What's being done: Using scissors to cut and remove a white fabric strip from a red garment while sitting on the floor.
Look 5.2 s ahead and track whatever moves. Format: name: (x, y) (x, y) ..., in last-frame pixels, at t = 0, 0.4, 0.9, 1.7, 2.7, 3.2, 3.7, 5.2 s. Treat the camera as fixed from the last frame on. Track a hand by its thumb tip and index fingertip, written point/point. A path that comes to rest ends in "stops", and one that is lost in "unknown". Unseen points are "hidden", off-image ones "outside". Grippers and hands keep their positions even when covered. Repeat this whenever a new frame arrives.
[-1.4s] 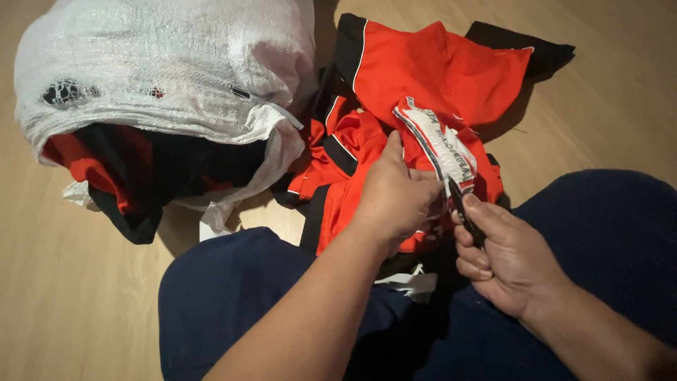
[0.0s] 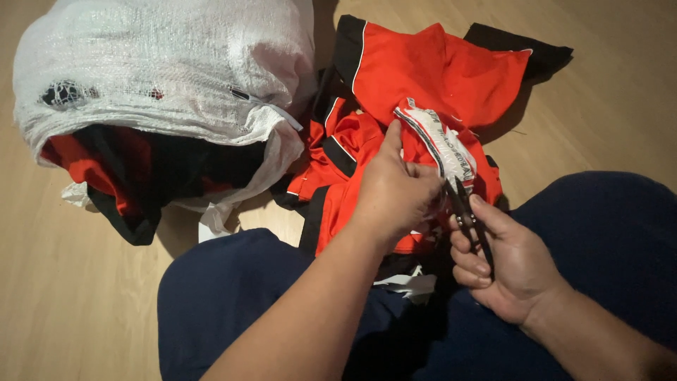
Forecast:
left hand: (437, 181)/(390, 123) (433, 179)/(385, 127) (439, 166)/(382, 152) (442, 169)/(380, 148) (442, 167)/(379, 152) (444, 173)/(389, 151) (450, 168)/(390, 150) (445, 172)/(387, 156)
right hand: (471, 197)/(454, 225) (471, 197)/(449, 225) (461, 199)/(470, 203) (462, 202)/(468, 207) (466, 197)/(474, 200) (466, 198)/(472, 204) stops

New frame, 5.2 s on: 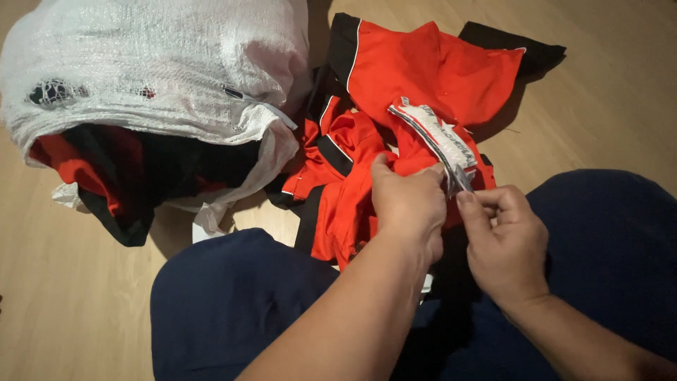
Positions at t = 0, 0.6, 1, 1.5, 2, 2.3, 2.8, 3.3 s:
left hand: (440, 169)/(382, 153) (444, 172)/(388, 167) (443, 175)/(392, 171) (441, 172)/(387, 166) (450, 173)/(399, 155) (449, 171)/(400, 152) (446, 169)/(404, 151) (449, 174)/(407, 155)
right hand: (467, 197)/(471, 203) (465, 193)/(466, 201) (465, 193)/(467, 197) (465, 191)/(470, 195) (468, 191)/(470, 203) (470, 189)/(471, 208) (467, 195)/(469, 208) (472, 188)/(474, 218)

